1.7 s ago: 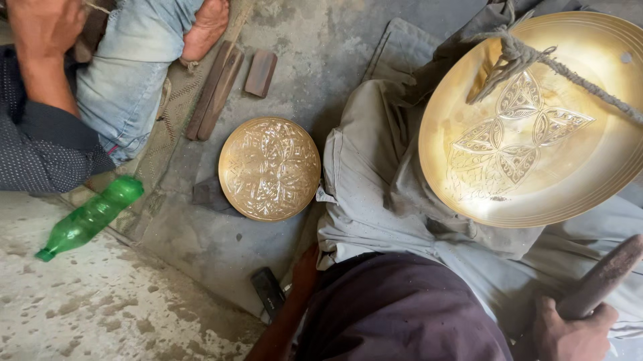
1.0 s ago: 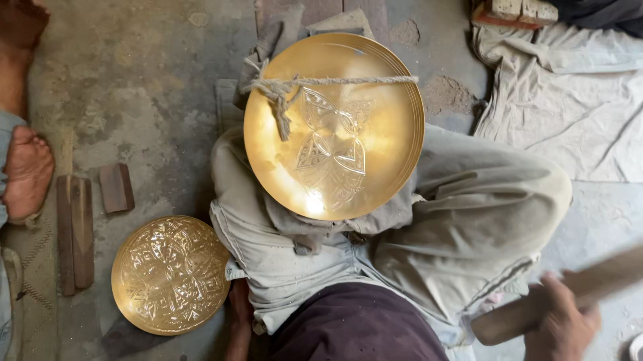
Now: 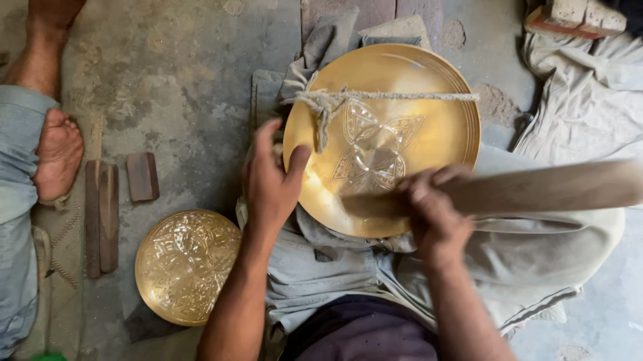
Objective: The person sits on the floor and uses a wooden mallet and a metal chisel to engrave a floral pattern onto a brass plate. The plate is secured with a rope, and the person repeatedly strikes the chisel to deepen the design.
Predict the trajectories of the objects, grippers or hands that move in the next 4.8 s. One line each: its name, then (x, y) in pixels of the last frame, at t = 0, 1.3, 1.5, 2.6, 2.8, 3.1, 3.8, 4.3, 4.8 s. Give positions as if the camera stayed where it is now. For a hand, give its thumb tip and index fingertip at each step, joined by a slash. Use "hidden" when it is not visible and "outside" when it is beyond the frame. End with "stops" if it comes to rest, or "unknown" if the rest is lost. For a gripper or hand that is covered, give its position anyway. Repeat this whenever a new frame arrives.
large brass plate: (382, 140) (389, 125) (388, 130) (389, 147) (383, 149) (385, 148) (382, 142) stops
wooden mallet: (497, 193) (492, 162) (471, 145) (454, 181) (452, 182) (458, 181) (533, 259) (533, 176) (479, 155)
metal chisel: hidden (298, 178) (304, 185) (282, 39) (337, 46) (346, 43) (339, 202) (392, 188) (392, 188)
left hand: (296, 147)/(277, 137) (302, 156)/(302, 163) (311, 166)/(306, 171) (313, 24)/(307, 9) (358, 58)/(351, 45) (369, 54)/(365, 38) (360, 207)/(345, 194) (408, 202)/(397, 183) (409, 202)/(395, 192)
right hand: (430, 183)/(455, 159) (455, 181)/(477, 158) (446, 165)/(459, 143) (430, 196)/(453, 172) (429, 200)/(452, 177) (434, 199)/(458, 174) (502, 269)/(530, 255) (528, 219)/(552, 180) (523, 170)/(508, 139)

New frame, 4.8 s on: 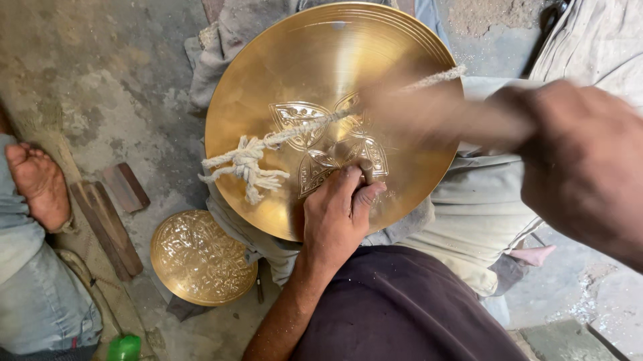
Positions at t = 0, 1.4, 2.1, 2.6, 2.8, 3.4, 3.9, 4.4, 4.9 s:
wooden mallet: (462, 118) (460, 156) (530, 125) (462, 131) (434, 155) (456, 165) (558, 116) (456, 168) (518, 141)
metal chisel: (362, 170) (363, 179) (396, 170) (357, 178) (352, 195) (370, 186) (385, 178) (380, 181) (376, 183)
left hand: (382, 184)/(366, 172) (380, 187)/(365, 175) (387, 190)/(391, 162) (375, 187)/(360, 177) (373, 189)/(359, 176) (369, 190)/(356, 174) (384, 201)/(378, 177) stops
right hand: (522, 132)/(500, 93) (535, 148)/(514, 125) (544, 159)/(536, 129) (498, 143)/(490, 113) (511, 143)/(481, 118) (527, 147)/(496, 121) (500, 173)/(510, 138) (516, 192)/(502, 159) (499, 182)/(513, 153)

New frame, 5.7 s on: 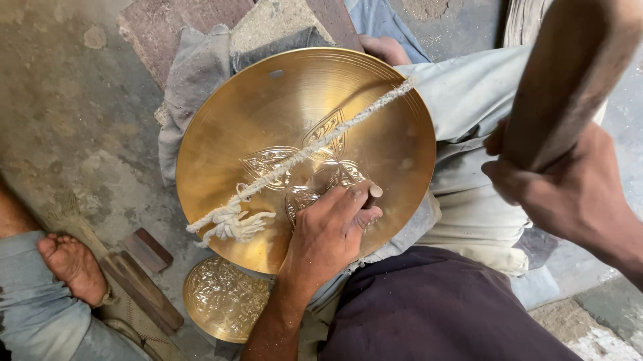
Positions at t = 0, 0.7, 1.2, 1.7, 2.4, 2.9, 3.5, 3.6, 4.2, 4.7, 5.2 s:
wooden mallet: (563, 88) (566, 98) (458, 183) (453, 190) (536, 108) (430, 165) (454, 148) (457, 165) (478, 148) (451, 173) (462, 139)
metal chisel: (372, 196) (371, 196) (367, 204) (366, 201) (353, 197) (353, 203) (357, 198) (357, 203) (360, 198) (358, 205) (335, 216)
left hand: (379, 214)/(373, 185) (375, 213)/(370, 187) (376, 215)/(369, 192) (373, 215)/(370, 194) (369, 212)/(351, 186) (368, 211)/(352, 200) (369, 211)/(355, 188) (369, 213)/(355, 188) (369, 210)/(354, 192) (368, 213)/(357, 193) (352, 220)/(335, 208)
right hand: (494, 166)/(492, 151) (497, 167)/(492, 152) (510, 182)/(504, 162) (516, 204)/(500, 179) (527, 178)/(532, 145) (504, 155)/(467, 128) (511, 167)/(497, 140) (513, 166)/(497, 142) (513, 172)/(497, 154) (508, 181)/(477, 150) (522, 160)/(492, 131)

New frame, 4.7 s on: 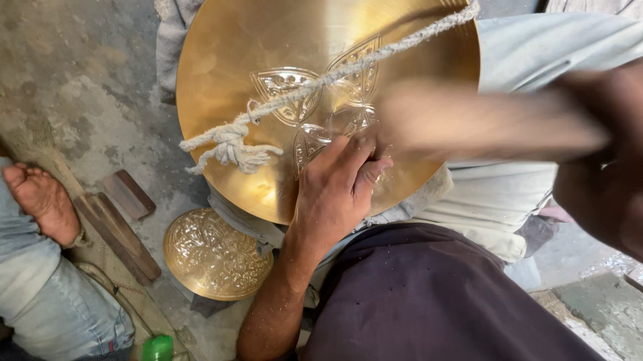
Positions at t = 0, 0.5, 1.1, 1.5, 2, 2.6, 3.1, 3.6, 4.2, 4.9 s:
wooden mallet: (497, 122) (515, 86) (450, 106) (457, 89) (451, 106) (453, 132) (463, 123) (533, 70) (505, 99) (466, 144)
metal chisel: (380, 149) (352, 159) (355, 161) (364, 150) (361, 157) (367, 166) (369, 166) (371, 160) (374, 161) (375, 168)
left hand: (390, 161)/(381, 135) (371, 165)/(353, 151) (375, 165)/(357, 151) (377, 163)/(360, 143) (378, 164)/(363, 143) (377, 168)/(363, 146) (379, 176)/(364, 150) (380, 177)/(366, 151) (382, 180)/(366, 151) (383, 184)/(372, 155)
right hand: (565, 137)/(539, 92) (584, 117)/(559, 74) (536, 79)/(486, 37) (546, 84)/(498, 45) (564, 100)/(516, 78) (565, 120)/(511, 95) (545, 109)/(496, 71) (535, 106)/(552, 56) (532, 105)/(549, 68) (539, 151)/(516, 123)

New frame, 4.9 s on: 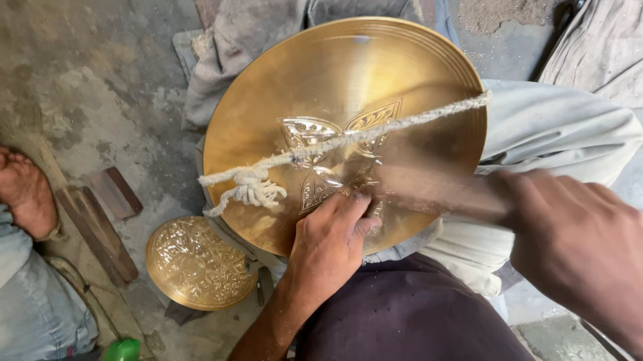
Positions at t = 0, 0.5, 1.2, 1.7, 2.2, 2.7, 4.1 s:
large brass plate: (345, 136) (345, 136) (345, 125) (355, 120) (358, 132) stops
wooden mallet: (457, 193) (486, 208) (562, 180) (561, 175) (557, 173) (605, 105) (478, 147)
metal chisel: (373, 205) (370, 206) (233, 200) (271, 211) (294, 216) (363, 182) (372, 193)
left hand: (378, 220)/(371, 192) (378, 220)/(372, 193) (264, 207)/(247, 201) (298, 214)/(283, 215) (327, 226)/(307, 213) (387, 194)/(369, 195) (394, 199)/(373, 204)
right hand: (520, 209)/(503, 182) (532, 220)/(510, 187) (535, 186)/(548, 177) (531, 176)/(551, 165) (528, 178)/(550, 166) (549, 184)/(595, 131) (557, 145)/(526, 103)

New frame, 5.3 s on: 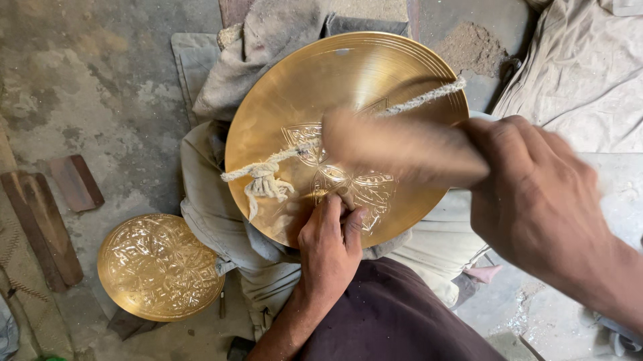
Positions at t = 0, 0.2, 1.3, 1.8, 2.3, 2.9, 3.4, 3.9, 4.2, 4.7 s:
wooden mallet: (422, 150) (420, 147) (424, 189) (475, 158) (425, 165) (437, 179) (456, 160) (438, 171) (434, 171) (429, 178)
right hand: (488, 170)/(467, 138) (488, 172)/(463, 133) (493, 192)/(467, 154) (520, 187)/(497, 160) (501, 169)/(477, 132) (493, 177)/(475, 147) (510, 154)/(484, 124) (504, 165)/(468, 143) (491, 174)/(472, 139) (495, 178)/(483, 140)

